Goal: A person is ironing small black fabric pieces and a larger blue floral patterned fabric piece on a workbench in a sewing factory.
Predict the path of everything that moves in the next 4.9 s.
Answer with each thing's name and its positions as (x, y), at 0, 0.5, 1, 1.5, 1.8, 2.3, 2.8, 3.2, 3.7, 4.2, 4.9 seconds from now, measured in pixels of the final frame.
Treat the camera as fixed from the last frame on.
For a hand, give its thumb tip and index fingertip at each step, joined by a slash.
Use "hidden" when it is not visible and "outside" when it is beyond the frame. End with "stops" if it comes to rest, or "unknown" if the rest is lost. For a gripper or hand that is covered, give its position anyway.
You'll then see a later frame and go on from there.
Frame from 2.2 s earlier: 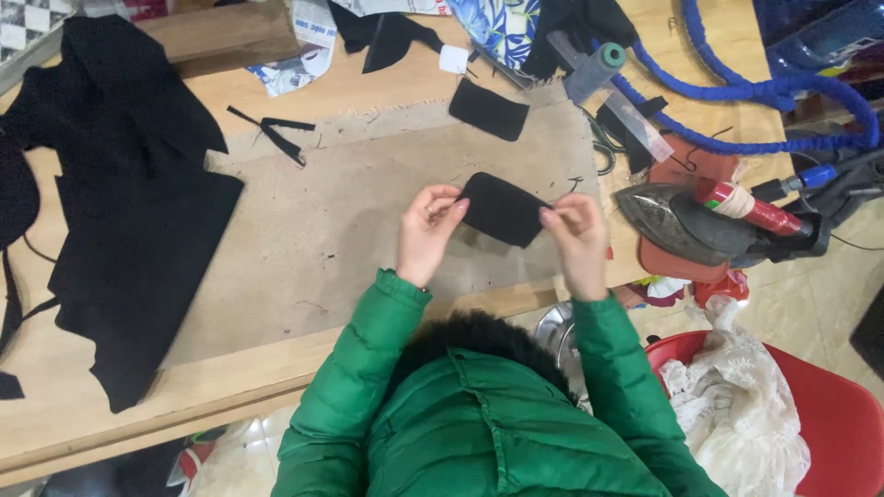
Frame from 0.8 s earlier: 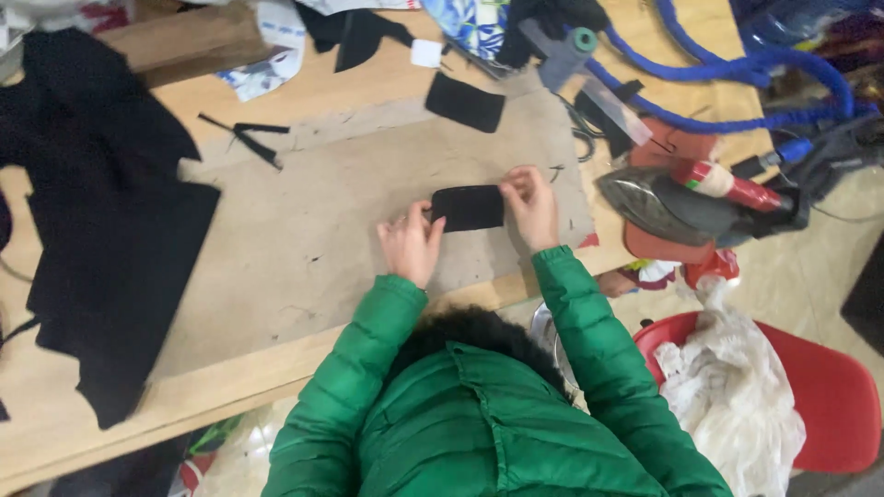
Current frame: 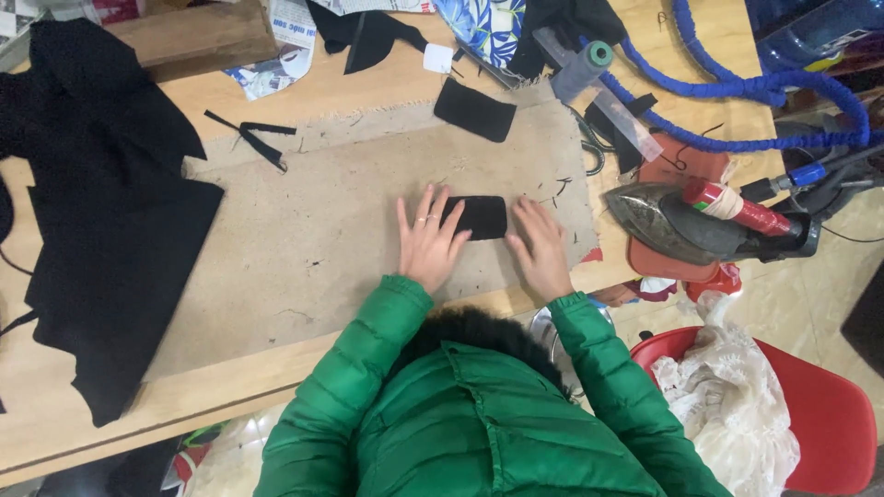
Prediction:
small black fabric rectangle: (474, 217) (495, 211) (490, 203) (475, 202) (394, 254) stops
steam iron with red handle: (691, 221) (691, 221) (691, 221) (685, 219) (687, 217) (534, 228) (483, 218) (497, 234) (478, 224) (502, 217) (568, 256)
left hand: (472, 230)/(464, 201) (488, 206)/(481, 200) (477, 207)/(479, 183) (479, 257)/(470, 208) (453, 272)/(436, 226) (449, 271)/(435, 234) (440, 268)/(426, 245) (403, 253)/(396, 242) (388, 254)/(383, 242) (382, 254)/(377, 243) (395, 236)/(385, 224)
right hand: (507, 233)/(510, 203) (497, 203)/(498, 193) (503, 206)/(508, 188) (686, 214)/(730, 180) (680, 217)/(712, 179) (529, 222)/(550, 195) (470, 219)/(490, 188) (485, 243)/(507, 215) (465, 231)/(486, 202) (487, 217)/(511, 190) (562, 253)/(571, 225)

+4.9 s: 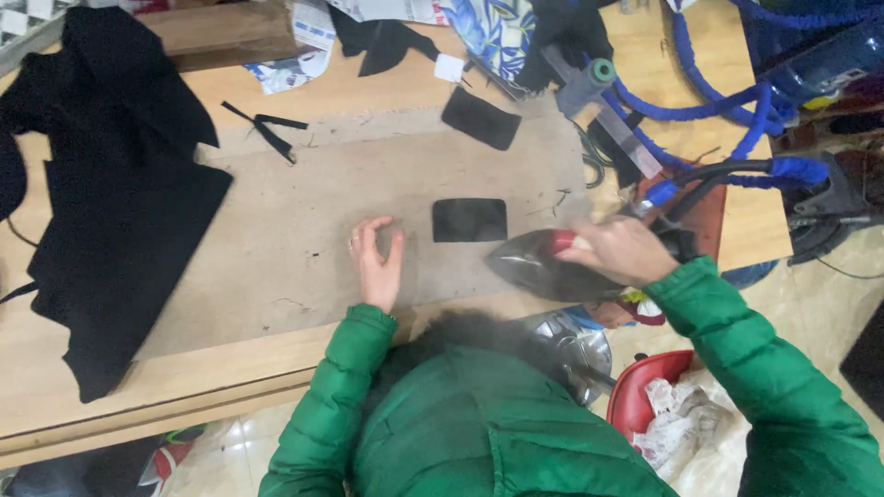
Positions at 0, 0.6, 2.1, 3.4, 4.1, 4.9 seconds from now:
small black fabric rectangle: (470, 220) (487, 221) (511, 239) (491, 189) (490, 224) (492, 229)
steam iron with red handle: (566, 262) (695, 236) stops
left hand: (398, 233)/(389, 221) (483, 216)/(473, 198) (476, 215)/(498, 207) (404, 172)/(479, 156) (496, 262)/(504, 234) (476, 269)/(479, 222)
right hand: (560, 258)/(571, 232) (720, 200)/(727, 192) (554, 214)/(531, 201) (544, 193)/(526, 178) (574, 213)/(565, 194) (504, 104)/(512, 86)

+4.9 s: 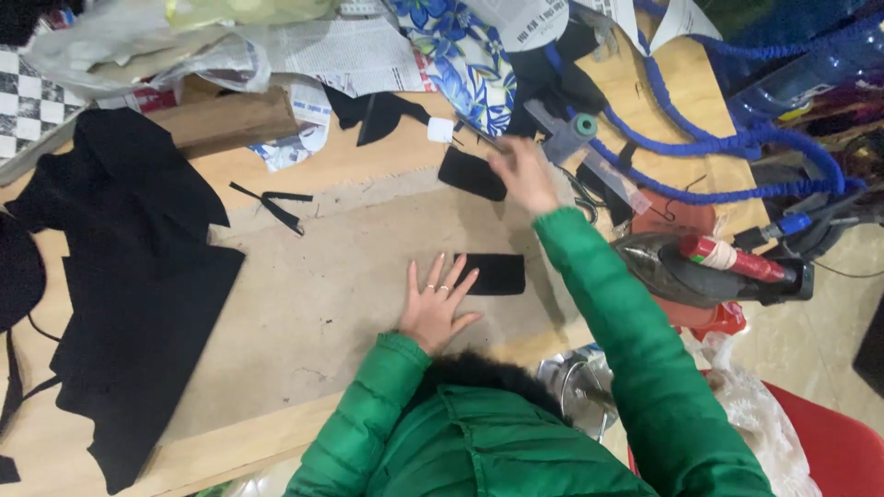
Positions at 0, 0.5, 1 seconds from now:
blue floral fabric piece: (459, 62) (450, 54) (506, 241)
left hand: (481, 317)/(479, 271) (483, 322)/(481, 276) (484, 277)/(461, 224)
right hand: (492, 158)/(498, 140) (497, 75)/(505, 70) (534, 228)/(529, 219)

